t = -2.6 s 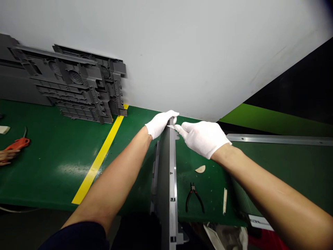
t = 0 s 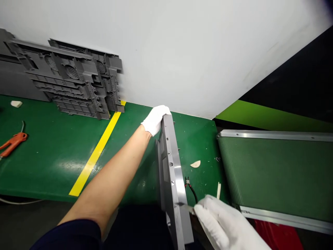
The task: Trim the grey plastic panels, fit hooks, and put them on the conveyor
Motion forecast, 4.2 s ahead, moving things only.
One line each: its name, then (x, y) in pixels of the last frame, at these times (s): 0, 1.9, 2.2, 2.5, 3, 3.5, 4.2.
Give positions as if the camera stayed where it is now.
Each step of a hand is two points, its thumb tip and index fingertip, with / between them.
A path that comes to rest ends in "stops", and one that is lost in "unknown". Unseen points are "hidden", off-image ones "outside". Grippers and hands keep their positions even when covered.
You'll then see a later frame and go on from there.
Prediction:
grey plastic panel: (172, 181) (165, 183) (165, 183) (167, 177) (165, 171) stops
trimming knife: hidden hidden hidden (196, 165) (169, 117) (171, 120) (172, 122)
left hand: (171, 114)/(166, 114) (173, 110)/(164, 114) (172, 111)/(165, 114) (173, 110)/(169, 113) (166, 98)/(163, 112) (168, 100)/(164, 113) (170, 101)/(166, 113)

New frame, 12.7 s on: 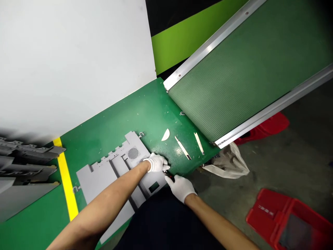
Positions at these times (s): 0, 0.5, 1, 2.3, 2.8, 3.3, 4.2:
grey plastic panel with round vents: hidden (115, 182) (117, 178) (121, 179) (119, 178) (117, 171) (128, 160)
black and red cutting pliers: (170, 177) (171, 177) hidden (143, 142) (143, 142) (143, 142) (189, 177)
small grey plastic hook: hidden (167, 168) (175, 153) hidden hidden hidden hidden
small grey plastic hook: (142, 134) (142, 134) (142, 134) (142, 134) (140, 137) (132, 123) hidden

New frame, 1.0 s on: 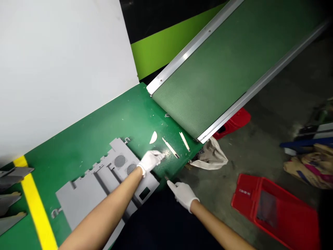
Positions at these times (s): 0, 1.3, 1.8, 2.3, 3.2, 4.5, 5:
grey plastic panel with round vents: (104, 191) (109, 193) (107, 191) (104, 184) (116, 169) (115, 192) (114, 196)
black and red cutting pliers: hidden (131, 149) (130, 149) (131, 148) (179, 176) (169, 180) (163, 175)
small grey plastic hook: (127, 140) (127, 140) (127, 144) (118, 131) hidden hidden hidden
left hand: (167, 154)/(164, 160) (113, 145)/(113, 144) (131, 140)/(127, 145) (118, 134)/(119, 139) (177, 158)/(173, 157) (94, 172)/(87, 178) (103, 160)/(95, 161)

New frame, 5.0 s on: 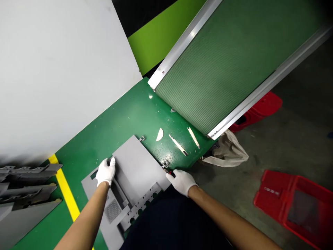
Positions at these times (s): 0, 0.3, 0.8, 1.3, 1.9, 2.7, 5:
grey plastic panel with round vents: (126, 189) (126, 188) (124, 184) (123, 184) (122, 189) (123, 181) (124, 182)
black and red cutting pliers: (170, 172) (170, 172) (169, 172) (168, 177) (168, 176) (178, 169) (143, 147)
small grey plastic hook: (142, 138) (142, 138) (142, 138) (142, 138) (142, 138) hidden (134, 138)
left hand: (114, 157)/(108, 158) (120, 152)/(114, 151) (172, 167)/(163, 168) (170, 168)/(165, 171) (174, 162)/(166, 164) (160, 132)/(159, 133) (136, 137)/(137, 142)
right hand: (168, 174)/(174, 178) (167, 174)/(173, 178) (167, 175)/(174, 179) (166, 179)/(171, 182) (167, 180)/(175, 181) (178, 170)/(181, 180) (139, 149)/(145, 153)

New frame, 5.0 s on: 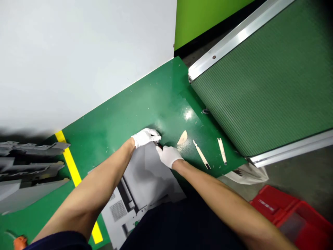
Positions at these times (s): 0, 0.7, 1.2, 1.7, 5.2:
grey plastic panel with round vents: (139, 187) (136, 167) (150, 175) hidden outside
black and red cutting pliers: (159, 146) (194, 184) (195, 177) (186, 173) (186, 173)
small grey plastic hook: (157, 138) (240, 181) hidden hidden hidden
left hand: (160, 138)/(157, 142) (241, 177)/(232, 180) (156, 135)/(149, 137) unknown
right hand: (157, 150)/(161, 153) (198, 179)/(195, 188) (200, 185)/(200, 188) (199, 157)/(200, 154) unknown

